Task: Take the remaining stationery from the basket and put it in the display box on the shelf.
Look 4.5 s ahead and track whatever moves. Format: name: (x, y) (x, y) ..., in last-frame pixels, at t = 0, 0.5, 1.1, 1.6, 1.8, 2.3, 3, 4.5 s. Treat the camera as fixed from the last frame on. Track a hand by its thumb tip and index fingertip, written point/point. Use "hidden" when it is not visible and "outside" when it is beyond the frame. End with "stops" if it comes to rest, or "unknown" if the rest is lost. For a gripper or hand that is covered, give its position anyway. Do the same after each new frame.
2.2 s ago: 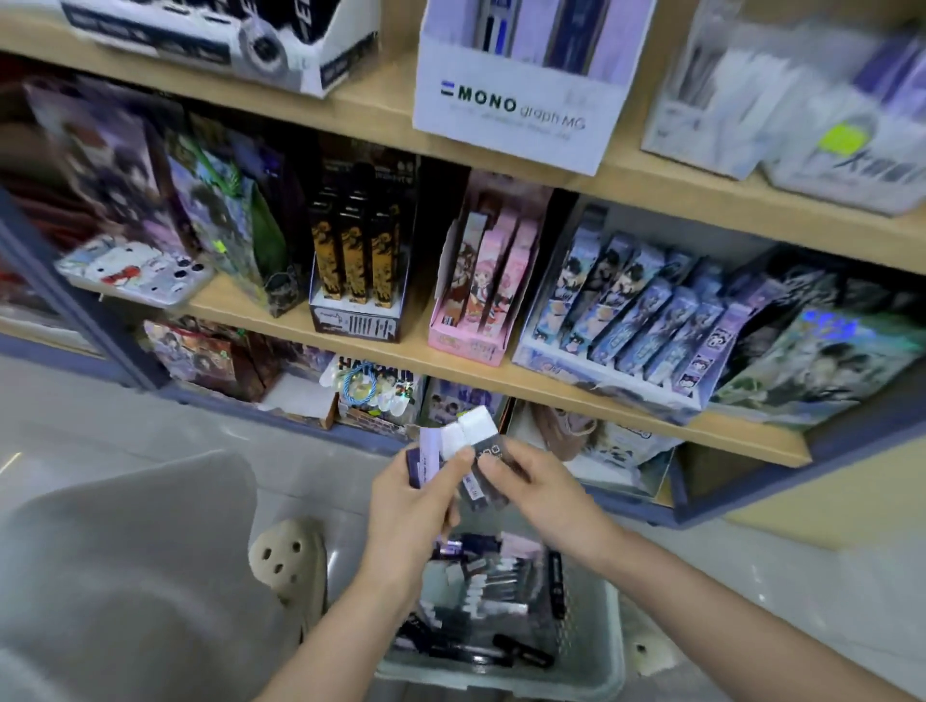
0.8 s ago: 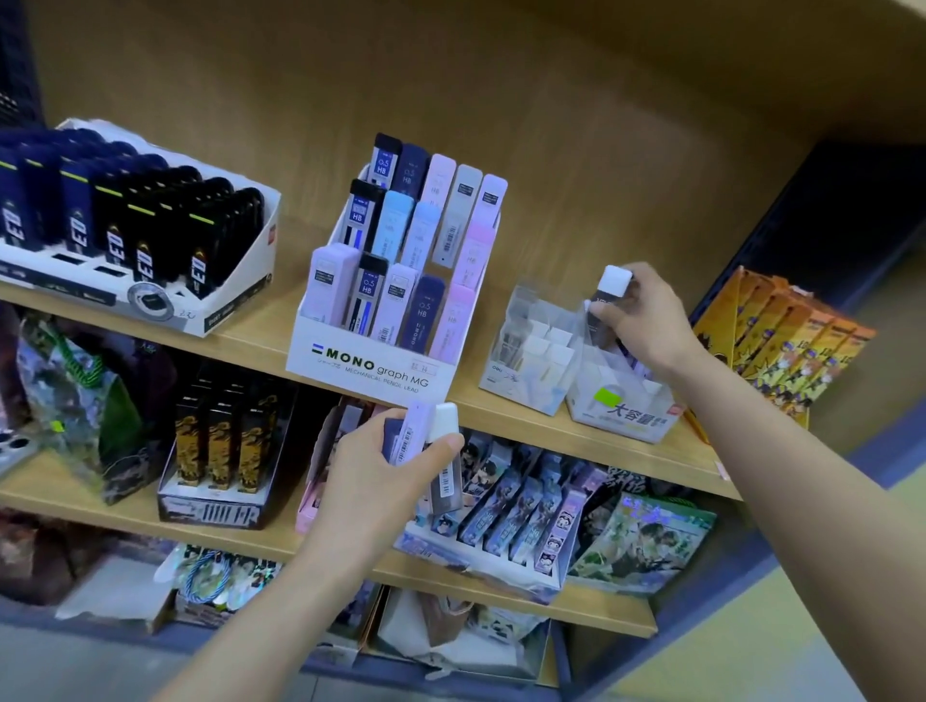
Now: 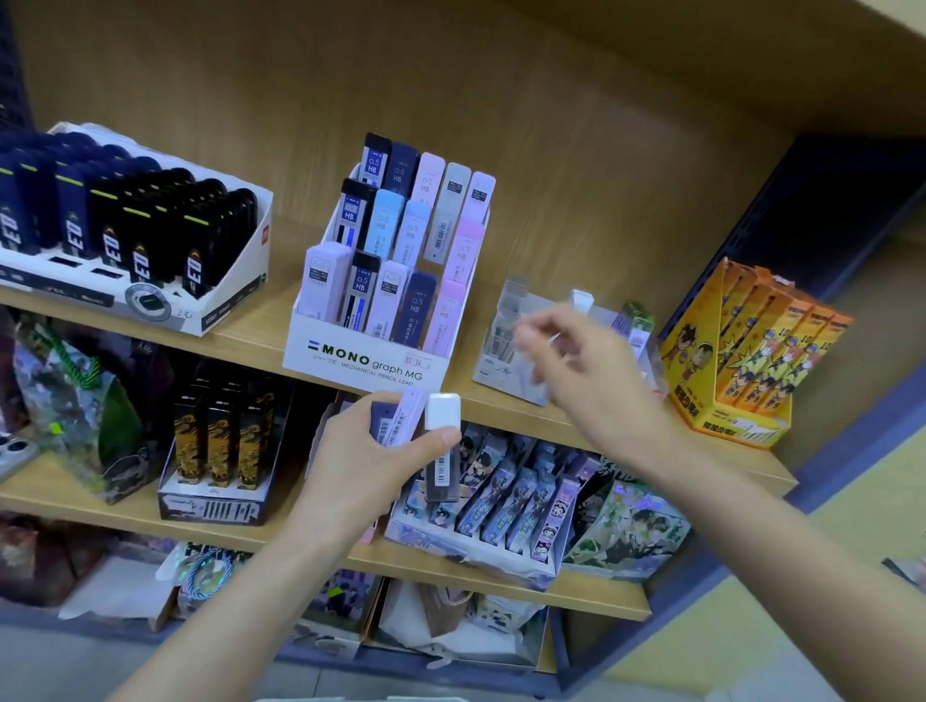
dark lead case with white cap: (443, 447) (571, 346) (589, 315) (576, 310) stops
navy lead case: (382, 421) (400, 442) (415, 496) (426, 485) (427, 471) (469, 413) (455, 291) (397, 309)
lilac lead case: (405, 418) (416, 439) (395, 456) (388, 456) (385, 453) (367, 444) (303, 416) (363, 424)
left hand: (454, 422)/(435, 402) (451, 429)/(428, 426) (431, 453)/(443, 468) (439, 434)/(446, 435) (435, 422)/(449, 423) (414, 404)/(435, 403) (303, 387)/(323, 395) (350, 409)/(356, 357)
right hand: (515, 329)/(504, 334) (577, 319)/(577, 316) (581, 304)/(589, 295) (578, 302)/(575, 294) (451, 426)/(460, 415) (483, 423)/(466, 402) (479, 268)/(463, 243) (362, 387)/(363, 360)

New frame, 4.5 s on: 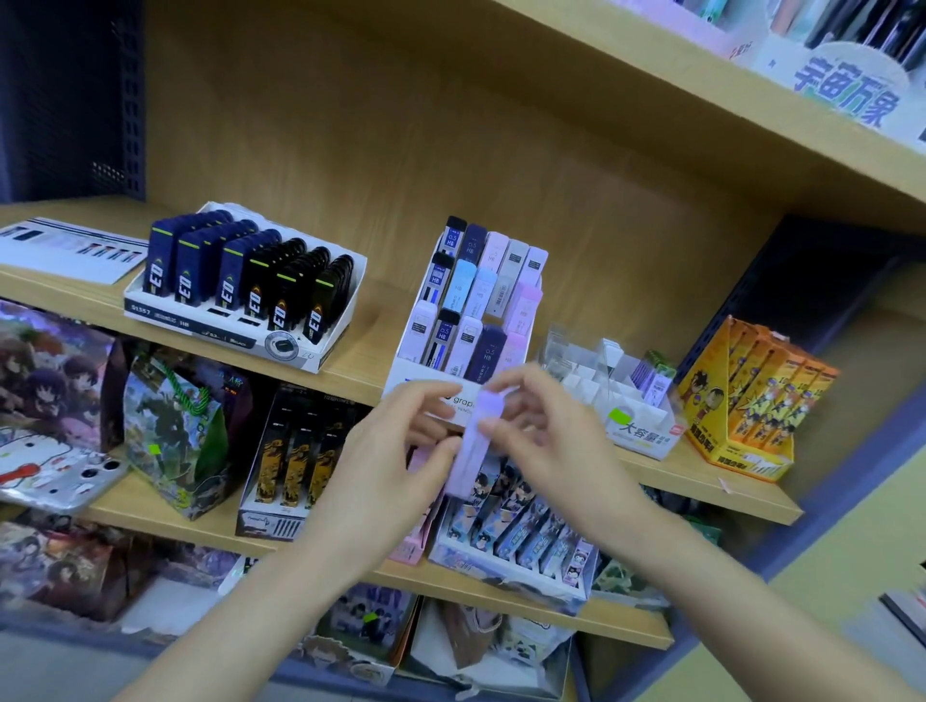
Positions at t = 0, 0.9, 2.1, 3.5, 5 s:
lilac lead case: (475, 444) (465, 344) hidden hidden hidden
left hand: (458, 433)/(473, 393) (423, 422)/(437, 380) outside outside outside
right hand: (472, 416)/(479, 396) (461, 336)/(467, 306) outside outside (388, 699)/outside

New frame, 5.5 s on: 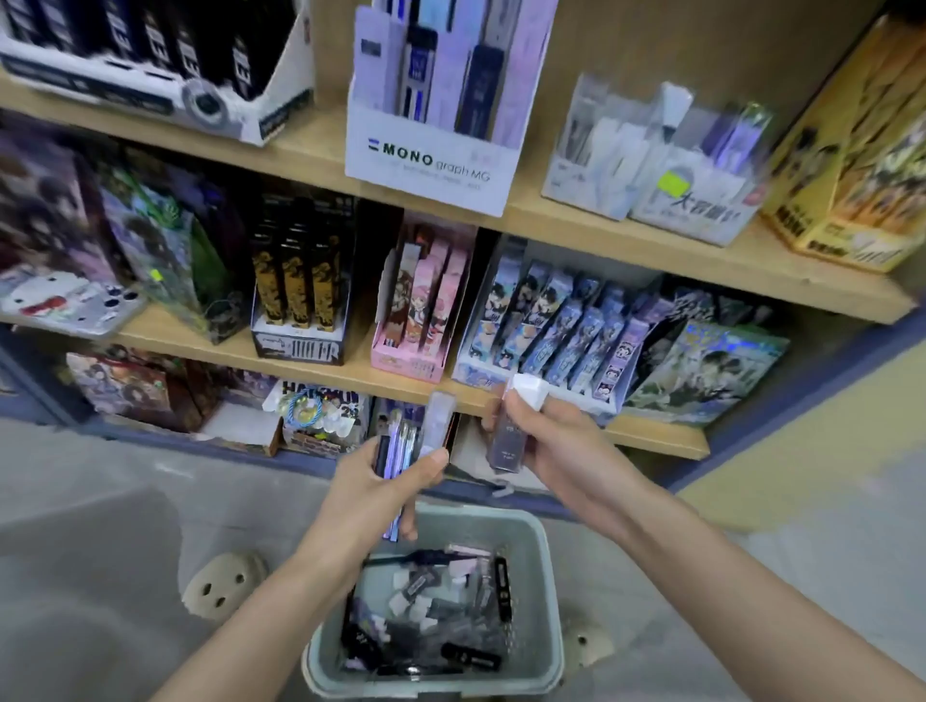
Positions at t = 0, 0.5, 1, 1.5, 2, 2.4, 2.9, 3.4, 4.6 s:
dark lead case with white cap: (515, 423) (794, 48) (701, 106) (709, 96) (702, 95) (695, 96) (679, 128) stops
translucent grey lead case: (434, 430) (502, 282) (503, 262) (519, 267) (513, 263) (511, 257) (513, 249) (530, 262) (579, 109)
blue lead case with green cap: (404, 460) (476, 287) (476, 253) (498, 258) (493, 259) (490, 248) (488, 244) (508, 259) (476, 266)
purple lead case with green cap: (395, 452) (461, 288) (464, 261) (484, 265) (480, 266) (477, 257) (475, 254) (492, 267) (468, 263)
purple lead case with green cap: (388, 447) (453, 283) (456, 256) (475, 262) (471, 263) (469, 254) (466, 249) (483, 262) (455, 255)
black striped MONO lead case: (379, 457) (440, 289) (444, 265) (465, 272) (459, 272) (457, 264) (454, 260) (471, 270) (445, 262)
left hand: (443, 451)/(424, 471) (519, 288)/(491, 308) (519, 264)/(488, 287) (536, 265)/(509, 282) (531, 263)/(479, 264) (530, 257)/(505, 271) (529, 254)/(502, 269) (546, 280)/(525, 277) (496, 237)/(504, 252)
right hand: (508, 394)/(487, 397) (784, 12)/(769, 30) (689, 76)/(669, 95) (693, 72)/(693, 83) (690, 69)/(696, 57) (683, 70)/(706, 49) (685, 107)/(689, 91) (533, 242)/(539, 228) (593, 79)/(601, 64)

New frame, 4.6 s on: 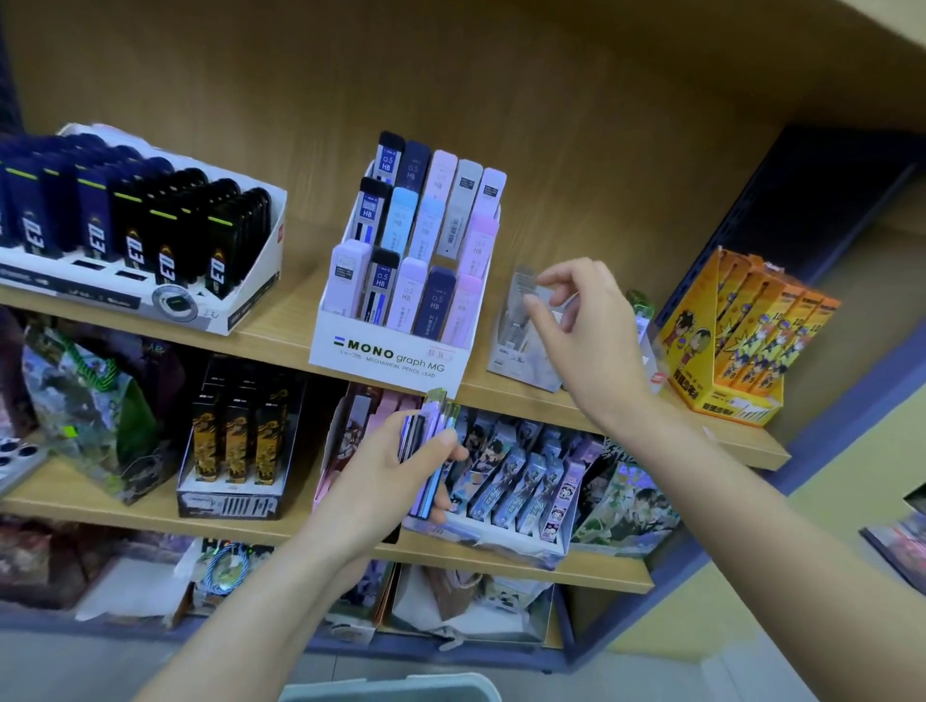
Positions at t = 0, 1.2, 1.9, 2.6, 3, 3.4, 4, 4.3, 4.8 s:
blue lead case with green cap: (437, 463) (645, 359) (639, 331) (663, 332) hidden hidden hidden hidden hidden
purple lead case with green cap: (425, 446) (507, 459) (531, 474) (610, 422) (661, 331) (649, 332) (672, 333) stops
purple lead case with green cap: (414, 439) (474, 443) (498, 444) (501, 454) (503, 468) (519, 463) (540, 452) (533, 443) (674, 330)
black striped MONO lead case: (404, 446) (461, 456) (479, 460) (479, 458) (479, 462) (483, 462) (481, 499) (471, 455) (467, 534)
left hand: (453, 425)/(458, 432) (509, 441)/(510, 446) (518, 448)/(517, 452) (517, 438)/(537, 439) (520, 449)/(516, 467) (531, 447)/(521, 464) (533, 440)/(540, 479) (520, 443)/(524, 437) (490, 488)/(483, 494)
right hand: (527, 295)/(533, 285) (673, 334)/(674, 318) (648, 319)/(651, 298) (615, 366)/(609, 381) (675, 293)/(660, 299) (664, 306)/(660, 298) (574, 427)/(573, 419) (565, 455)/(562, 419) (711, 309)/(710, 292)

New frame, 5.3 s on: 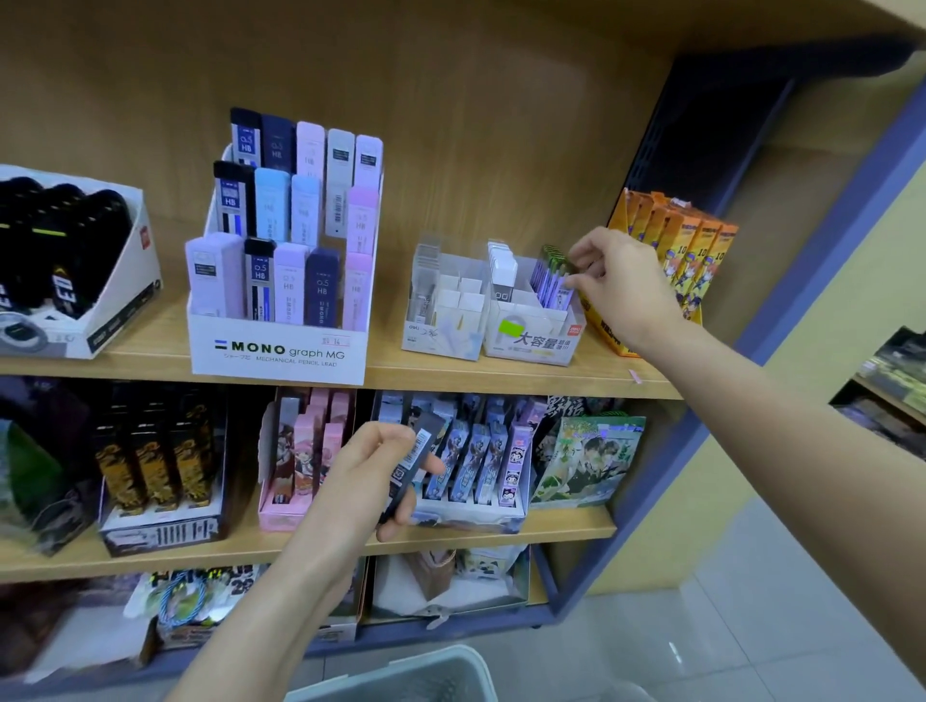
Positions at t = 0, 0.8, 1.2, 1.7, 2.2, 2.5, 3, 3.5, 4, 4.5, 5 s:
black striped MONO lead case: (409, 465) (419, 440) (373, 466) (257, 247) (254, 283) stops
left hand: (406, 432)/(422, 440) (406, 440)/(396, 417) (370, 459)/(394, 413) (191, 259)/(220, 221) (189, 254)/(218, 217) (165, 297)/(188, 252) (222, 639)/(230, 615) outside outside outside outside
right hand: (567, 275)/(568, 255) (459, 432)/(455, 421) (363, 478)/(371, 463) (258, 192)/(272, 205) (247, 249)/(253, 232) (258, 255)/(257, 238) (362, 631)/(351, 614) outside outside outside outside

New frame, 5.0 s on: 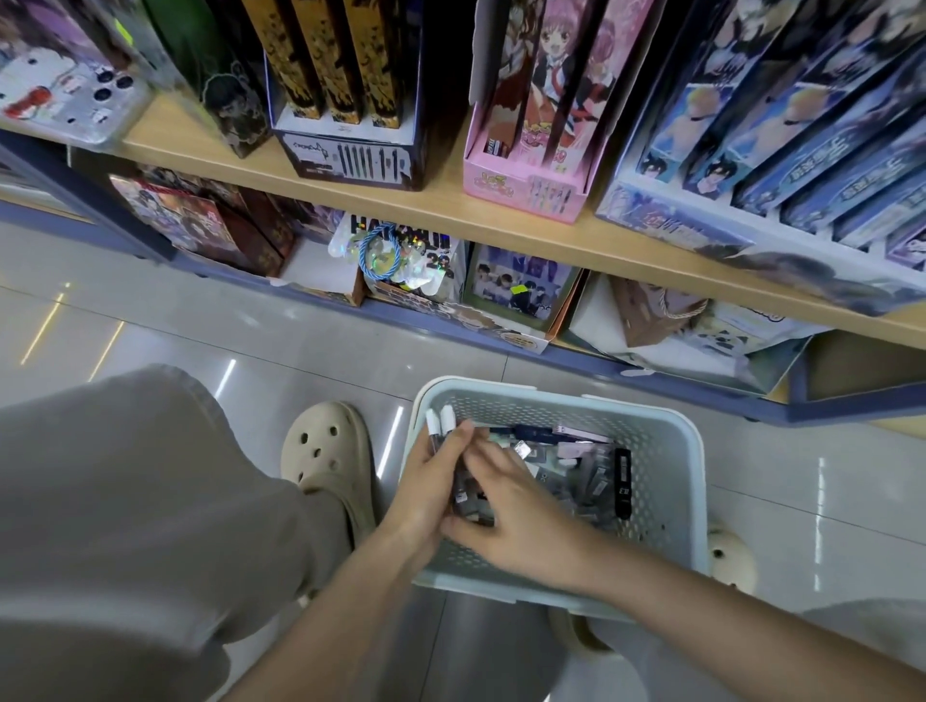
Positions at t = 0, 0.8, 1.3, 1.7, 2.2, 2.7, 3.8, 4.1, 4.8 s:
pair of white-capped lead cases: (446, 441) (451, 463) (443, 472) (443, 467) (494, 430) hidden hidden hidden hidden
dark lead case with white cap: hidden hidden (533, 508) (537, 453) (602, 407) hidden hidden hidden hidden
dark lead case with white cap: hidden hidden (528, 515) (529, 455) (566, 414) hidden hidden hidden hidden
left hand: (472, 420)/(486, 428) (469, 431)/(479, 430) (461, 447)/(472, 447) (472, 453)/(466, 450) (546, 429)/(534, 430) unknown
right hand: (433, 507)/(432, 425) (515, 514)/(526, 476) (511, 525)/(522, 501) (513, 447)/(520, 435) (566, 381)/(558, 387) unknown

